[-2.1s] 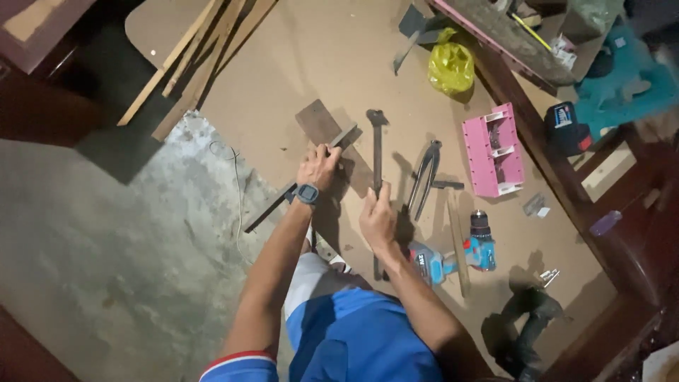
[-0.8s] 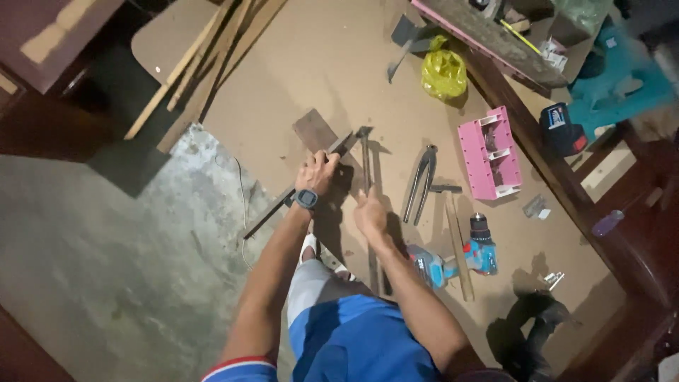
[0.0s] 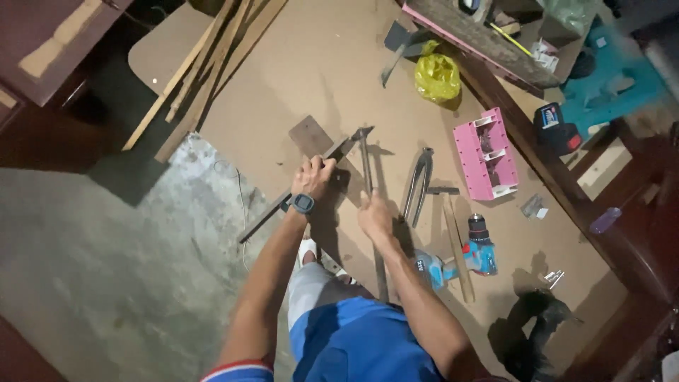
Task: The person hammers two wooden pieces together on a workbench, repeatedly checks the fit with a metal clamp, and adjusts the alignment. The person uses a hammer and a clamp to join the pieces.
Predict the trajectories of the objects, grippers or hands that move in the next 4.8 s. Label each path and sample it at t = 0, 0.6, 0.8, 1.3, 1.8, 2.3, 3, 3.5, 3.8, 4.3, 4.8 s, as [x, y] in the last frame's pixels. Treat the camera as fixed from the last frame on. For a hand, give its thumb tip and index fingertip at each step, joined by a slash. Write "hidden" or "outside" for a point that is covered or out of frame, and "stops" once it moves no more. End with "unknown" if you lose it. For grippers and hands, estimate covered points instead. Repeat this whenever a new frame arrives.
narrow dark wooden strip: [299, 188] [295, 190] [295, 193] [300, 190] [313, 177] [318, 187] [311, 177] [315, 169] [353, 177] [363, 164] [367, 156]
large hammer with long wooden handle: [372, 209] [385, 203] [387, 209] stops
long metal pincers: [418, 184] [418, 184] [421, 182] [421, 188] [408, 232] [426, 255] [424, 249] [419, 232] [403, 231] [457, 229] [473, 224]
left hand: [324, 163]/[325, 164] [318, 173]/[318, 171] [320, 173]/[319, 174] [319, 170]/[321, 160] [346, 163]/[340, 172] [357, 181]/[358, 173] [349, 170]/[343, 154] [363, 162]/[356, 147] [402, 187]/[390, 174] [416, 146]/[382, 165] [421, 151]/[408, 150]
right hand: [363, 194]/[373, 192] [382, 205]/[392, 192] [400, 206]/[419, 197] [402, 201]/[400, 210] [408, 277]/[382, 228] [442, 305]/[399, 228] [450, 300]/[398, 221] [422, 269]/[399, 217] [389, 216]/[383, 224] [447, 269]/[418, 207] [464, 262]/[433, 207]

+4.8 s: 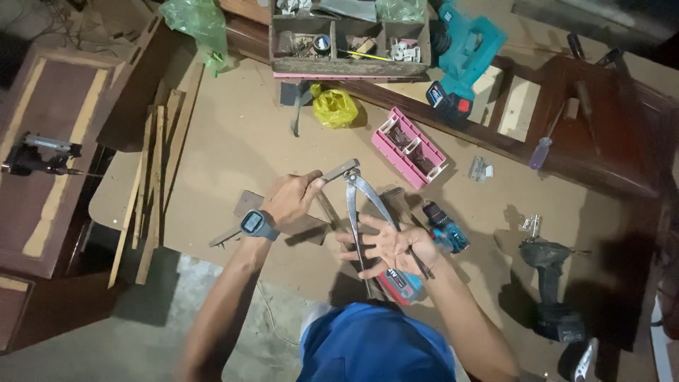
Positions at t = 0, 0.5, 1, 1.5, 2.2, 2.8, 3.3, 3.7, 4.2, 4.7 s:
narrow dark wooden strip: [286, 202] [280, 205] [294, 207] [291, 203] [284, 194] [293, 199] [292, 209] [282, 207] [287, 217] [300, 211]
long metal pincers: [372, 222] [368, 224] [372, 222] [370, 223] [367, 221] [372, 228] [367, 231] [361, 233] [364, 230] [370, 197]
right hand: [398, 254]/[353, 219] [387, 258]/[342, 233] [377, 253]/[345, 231] [392, 258]/[345, 219] [381, 243]/[343, 228] [383, 254]/[354, 236] [373, 260]/[347, 242] [361, 264]/[338, 243] [358, 253]/[345, 234] [372, 227]/[371, 201]

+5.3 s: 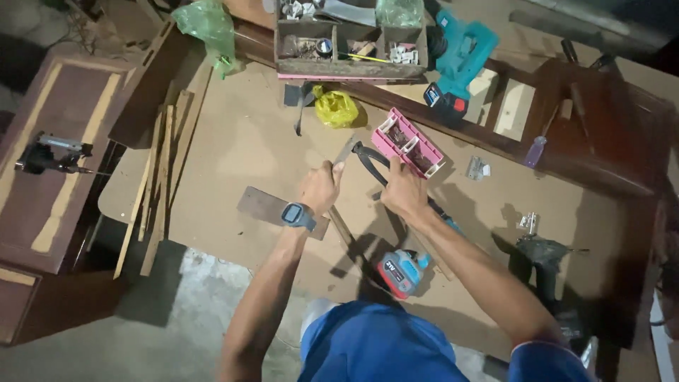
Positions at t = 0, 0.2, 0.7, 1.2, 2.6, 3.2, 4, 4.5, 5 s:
narrow dark wooden strip: [316, 196] [315, 196] [322, 196] [320, 202] [294, 210] [307, 210] [287, 194] [281, 213] [288, 222]
long metal pincers: [394, 176] [393, 174] [383, 194] [381, 202] [376, 213] [379, 198] [416, 201] [447, 183] [451, 183]
left hand: [340, 163]/[331, 170] [340, 163]/[333, 169] [338, 158]/[344, 187] [337, 162]/[344, 197] [333, 179]/[330, 178] [332, 177]/[331, 193] [307, 168]/[304, 169] [271, 178]/[293, 195] [278, 179]/[301, 201]
right hand: [389, 188]/[392, 163] [389, 187]/[393, 161] [385, 216]/[367, 181] [395, 223]/[355, 194] [369, 227]/[371, 219] [372, 214]/[375, 194] [403, 202]/[411, 194] [442, 193]/[446, 189] [444, 196]/[455, 180]

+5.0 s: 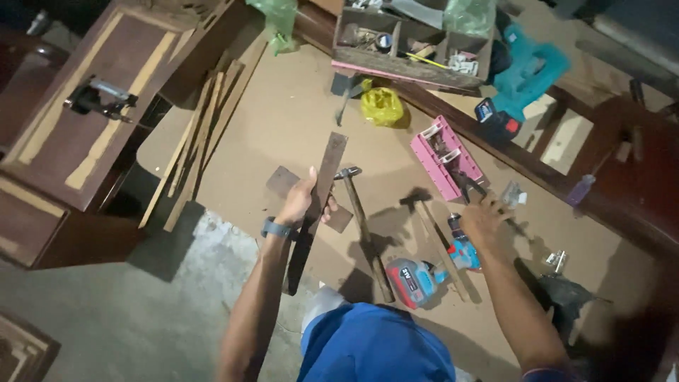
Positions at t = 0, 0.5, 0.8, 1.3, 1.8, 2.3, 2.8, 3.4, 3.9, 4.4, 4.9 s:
narrow dark wooden strip: [315, 210] [287, 222] [279, 230] [284, 225] [285, 224] [284, 225] [282, 224] [280, 222] [279, 220] [284, 223] [289, 222]
large hammer with long wooden handle: [365, 231] [365, 231] [365, 231] [366, 229] [328, 209] [337, 225] [325, 211] [340, 223] [332, 210] [369, 234] [371, 235]
long metal pincers: [483, 204] [520, 225] [514, 224] [511, 236] stops
left hand: [314, 166]/[332, 192] [293, 191]/[300, 198] [288, 203]/[285, 207] [298, 193]/[292, 209] [299, 191]/[293, 204] [300, 192]/[293, 210] [297, 192]/[291, 200] [296, 189]/[290, 198] [294, 189]/[290, 196] [303, 193]/[302, 203] [293, 196]/[293, 207]
right hand: [471, 216]/[487, 201] [500, 232]/[515, 232] [491, 221]/[515, 218] [366, 236]/[376, 220] [344, 208]/[346, 217] [342, 217]/[353, 212] [325, 200]/[338, 185] [340, 219]/[351, 212] [333, 208]/[346, 201] [369, 226]/[371, 227] [371, 231]/[378, 226]

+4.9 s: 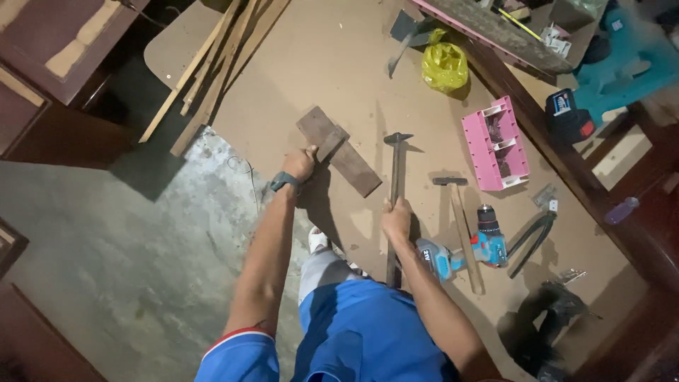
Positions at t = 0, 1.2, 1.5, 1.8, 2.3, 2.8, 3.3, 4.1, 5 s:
large hammer with long wooden handle: [395, 206] [400, 207] [400, 206] [399, 208] [375, 178] [374, 171] [371, 182] [371, 183] [361, 167]
left hand: [314, 143]/[310, 154] [308, 175]/[313, 144] [312, 149]/[303, 154] [316, 151]/[304, 158] [316, 152]/[307, 164] [317, 151]/[308, 164] [316, 152]/[309, 163] [311, 151]/[306, 160] [306, 144]/[300, 158]
right hand: [391, 200]/[397, 196] [393, 203]/[402, 199] [392, 204]/[401, 200] [387, 202]/[391, 201] [371, 176]/[371, 176] [370, 173]/[366, 178] [363, 178]/[371, 178] [361, 173]/[365, 180] [362, 163]/[357, 168]

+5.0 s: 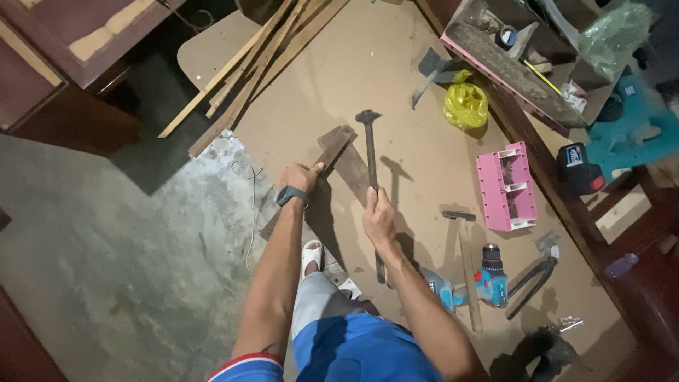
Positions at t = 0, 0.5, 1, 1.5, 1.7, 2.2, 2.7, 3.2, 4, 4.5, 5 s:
narrow dark wooden strip: [309, 181] [309, 182] [306, 185] [311, 179] [307, 184] [313, 181] [312, 179] [313, 178] [311, 178] [310, 180] [331, 176]
large hammer with long wooden handle: [375, 194] [374, 187] [366, 192] [372, 187] [370, 190] [375, 182] [380, 171] [377, 189] [373, 182] [387, 186] [397, 215]
left hand: [323, 164]/[313, 177] [324, 163]/[312, 184] [322, 167]/[312, 186] [325, 163]/[313, 182] [325, 162]/[314, 182] [325, 162]/[313, 183] [327, 161]/[315, 182] [326, 160]/[316, 181] [325, 161]/[315, 175] [325, 161]/[315, 169] [341, 172]/[347, 152]
right hand: [376, 190]/[370, 195] [371, 182]/[368, 191] [361, 180]/[367, 187] [371, 183]/[367, 193] [364, 179]/[367, 187] [373, 176]/[370, 187] [377, 168]/[375, 177] [372, 178]/[381, 179] [372, 183]/[368, 191] [387, 178]/[383, 186] [411, 218]/[423, 208]

